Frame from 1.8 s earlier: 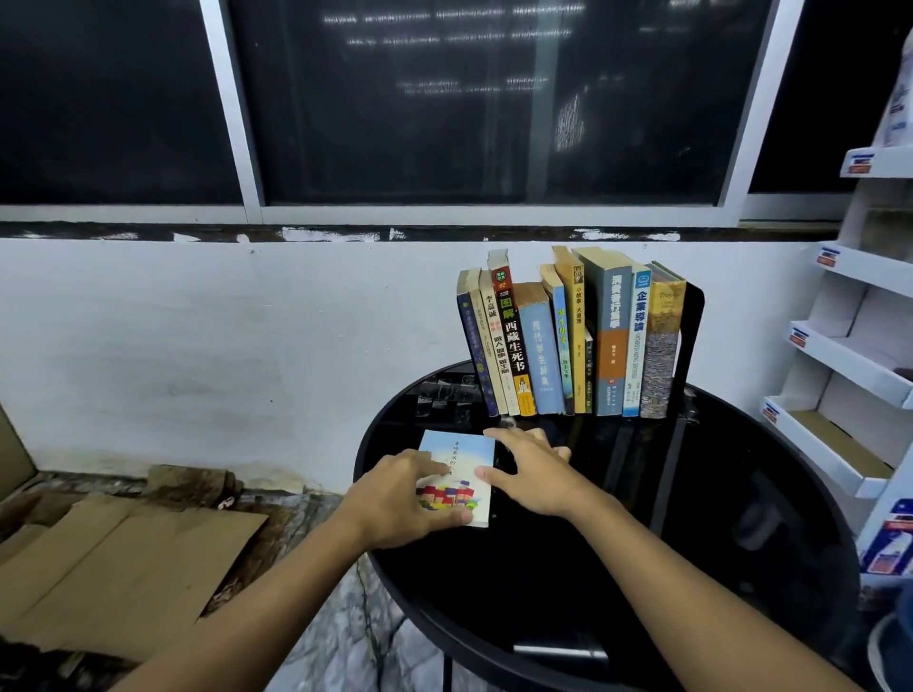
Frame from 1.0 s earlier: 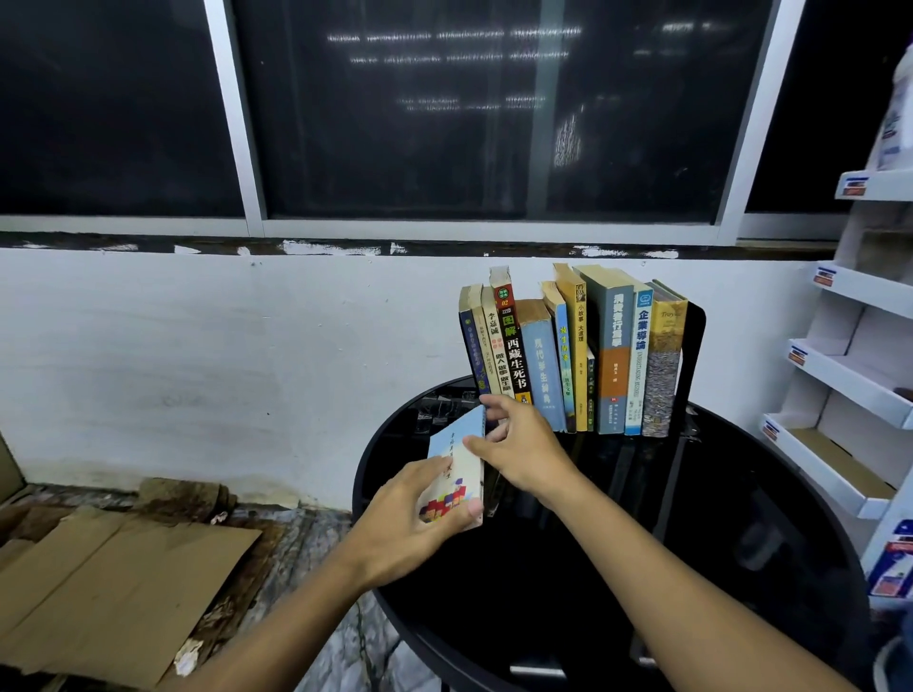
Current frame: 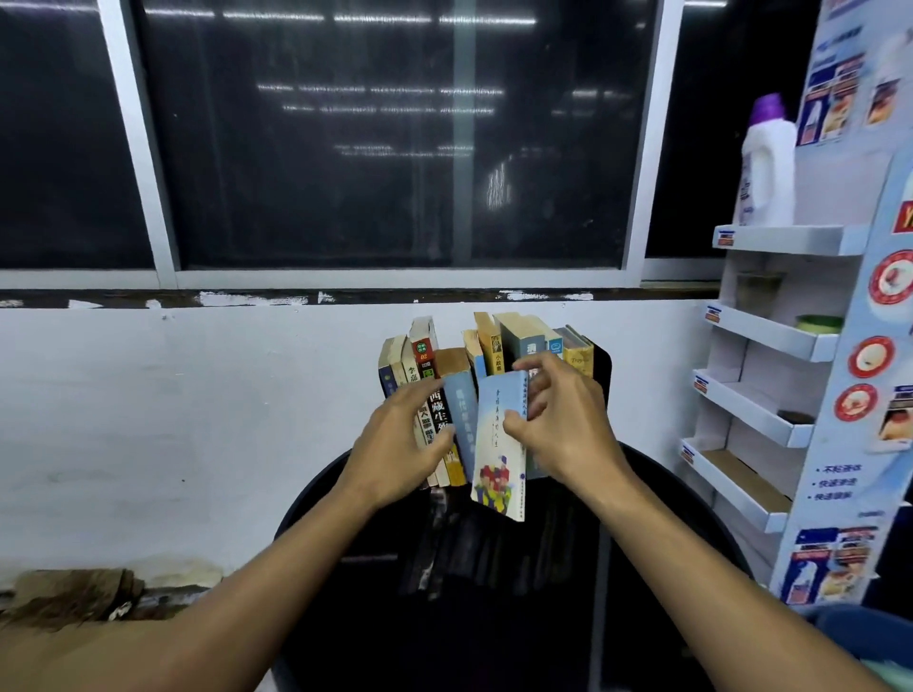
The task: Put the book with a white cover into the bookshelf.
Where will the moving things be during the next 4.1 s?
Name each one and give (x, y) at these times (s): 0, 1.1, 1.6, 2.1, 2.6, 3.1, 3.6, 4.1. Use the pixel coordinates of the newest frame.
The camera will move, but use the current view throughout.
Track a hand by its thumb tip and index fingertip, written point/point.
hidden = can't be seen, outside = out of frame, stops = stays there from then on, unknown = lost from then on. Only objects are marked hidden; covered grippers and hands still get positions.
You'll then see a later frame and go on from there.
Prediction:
small book with a white and light blue illustrated cover: (501, 444) (535, 385) (520, 360) (506, 342) (499, 354) (502, 354) (497, 359) (501, 394)
left hand: (452, 425)/(441, 375) (482, 360)/(490, 322) (472, 364)/(482, 323) (473, 367)/(482, 323) (472, 368)/(482, 323) (473, 369)/(479, 325) (466, 371)/(474, 327) (473, 366)/(480, 324)
right hand: (509, 414)/(516, 368) (540, 361)/(549, 322) (523, 336)/(532, 298) (504, 324)/(516, 292) (503, 343)/(515, 315) (506, 348)/(519, 321) (500, 355)/(509, 327) (498, 391)/(490, 355)

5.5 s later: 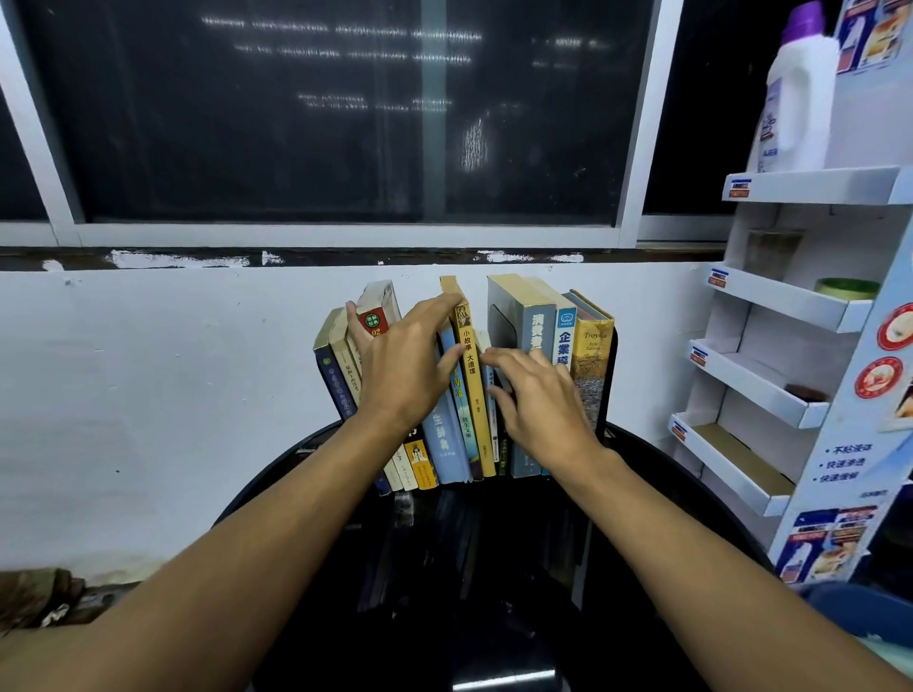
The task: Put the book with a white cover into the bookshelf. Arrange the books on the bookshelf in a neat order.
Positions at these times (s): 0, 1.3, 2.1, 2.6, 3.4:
left hand: (465, 342)/(455, 287) (469, 348)/(469, 289) (474, 336)/(469, 287) (441, 387)/(441, 326) (421, 425)/(397, 350)
right hand: (494, 388)/(487, 354) (496, 397)/(489, 368) (498, 395)/(488, 362) (501, 376)/(490, 328) (331, 285)/(321, 279)

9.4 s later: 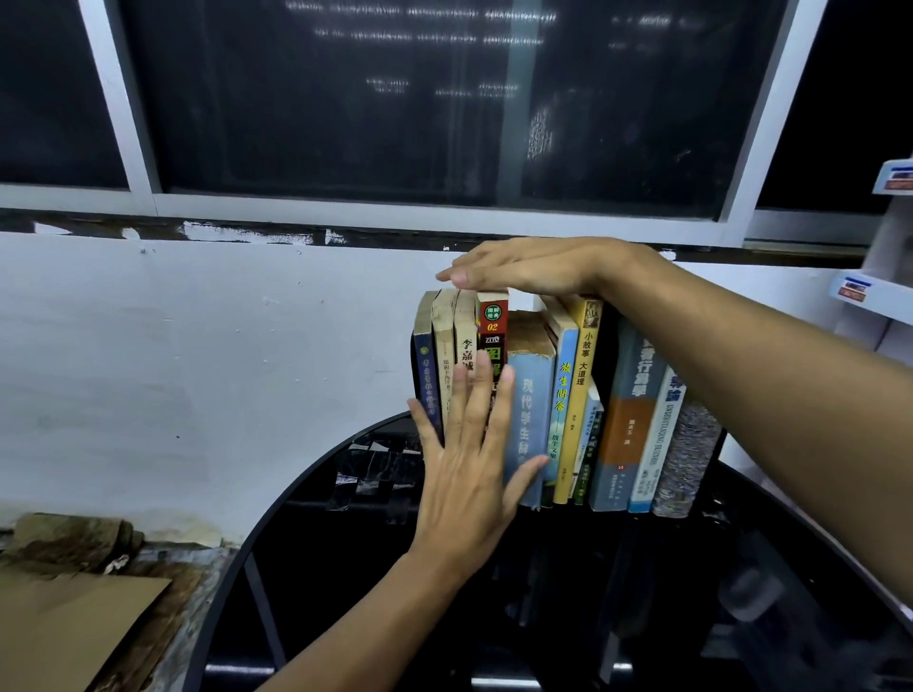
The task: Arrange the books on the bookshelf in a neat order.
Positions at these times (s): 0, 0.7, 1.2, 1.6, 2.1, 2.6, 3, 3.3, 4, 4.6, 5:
left hand: (546, 449)/(504, 364) (568, 443)/(530, 361) (570, 444)/(530, 363) (569, 442)/(530, 362) (560, 444)/(528, 373) (555, 450)/(526, 381) (579, 451)/(552, 376) (600, 449)/(575, 374) (583, 435)/(581, 375) (581, 434)/(582, 375) (588, 436)/(582, 374)
right hand: (452, 277)/(449, 284) (525, 325)/(476, 277) (531, 322)/(477, 275) (535, 322)/(478, 275) (538, 318)/(476, 275) (530, 317)/(474, 275) (542, 315)/(509, 288) (574, 308)/(541, 287) (581, 320)/(543, 283) stops

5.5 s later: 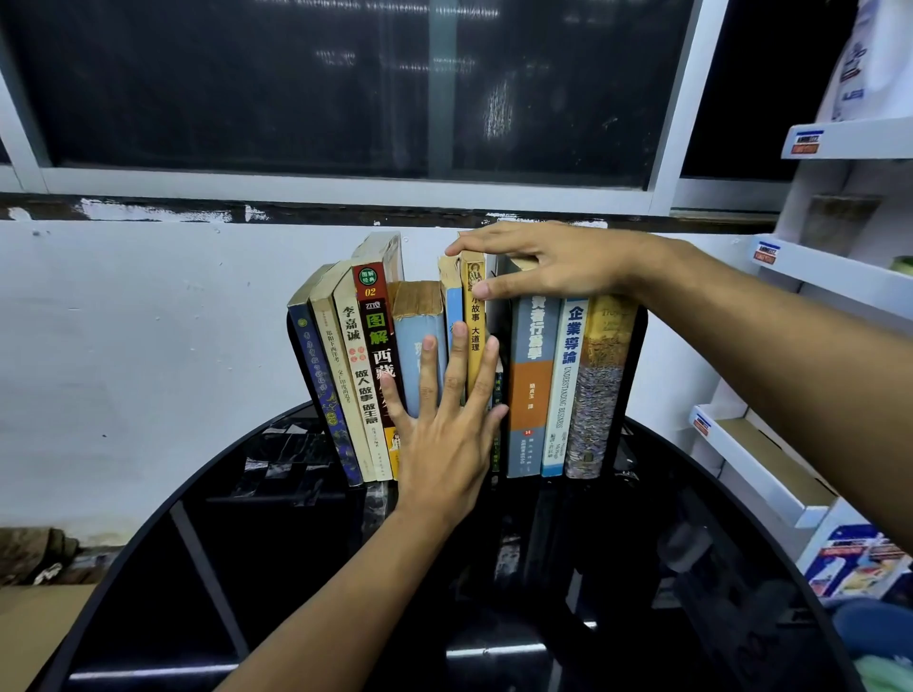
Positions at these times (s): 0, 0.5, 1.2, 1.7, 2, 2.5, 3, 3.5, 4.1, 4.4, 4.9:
left hand: (500, 402)/(481, 340) (502, 401)/(480, 340) (548, 409)/(517, 335) (548, 404)/(513, 330) (543, 404)/(511, 330) (529, 413)/(510, 340) (527, 416)/(509, 340) (527, 419)/(511, 345) (525, 422)/(511, 352) (522, 423)/(509, 353) (573, 433)/(545, 348)
right hand: (478, 286)/(448, 248) (479, 290)/(448, 247) (511, 281)/(479, 234) (539, 293)/(507, 246) (534, 292)/(508, 245) (534, 291)/(508, 243) (532, 293)/(507, 247) (532, 292)/(506, 244) (532, 295)/(498, 245) (532, 295)/(500, 245) (566, 305)/(532, 240)

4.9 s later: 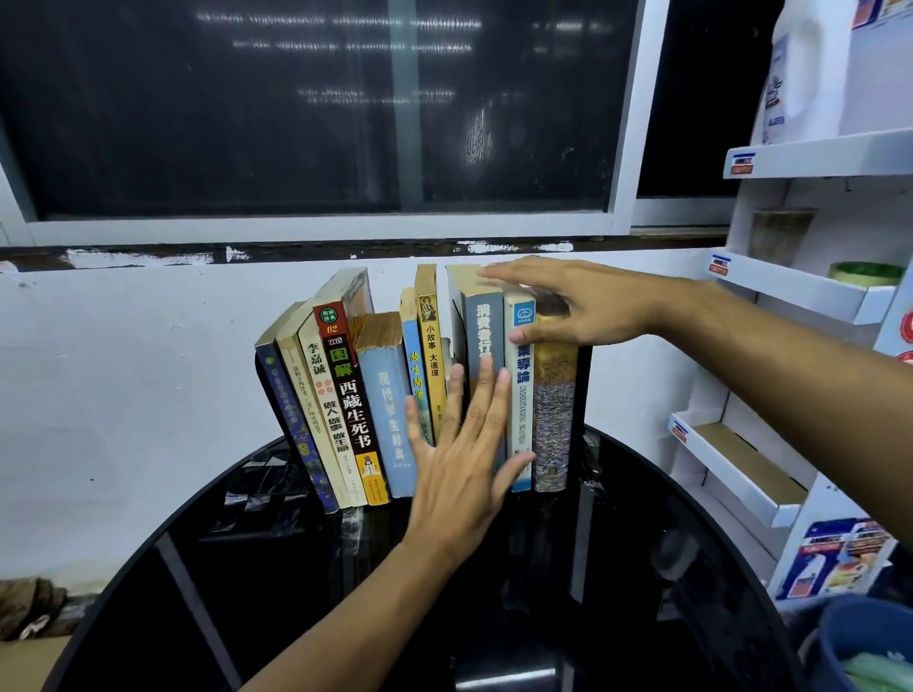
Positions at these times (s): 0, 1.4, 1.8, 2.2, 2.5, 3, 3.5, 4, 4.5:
left hand: (533, 447)/(499, 370) (538, 436)/(520, 364) (539, 436)/(522, 364) (537, 436)/(517, 363) (542, 436)/(519, 363) (550, 434)/(522, 360) (552, 432)/(523, 360) (541, 437)/(520, 364) (539, 434)/(520, 364)
right hand: (514, 330)/(482, 272) (529, 312)/(493, 279) stops

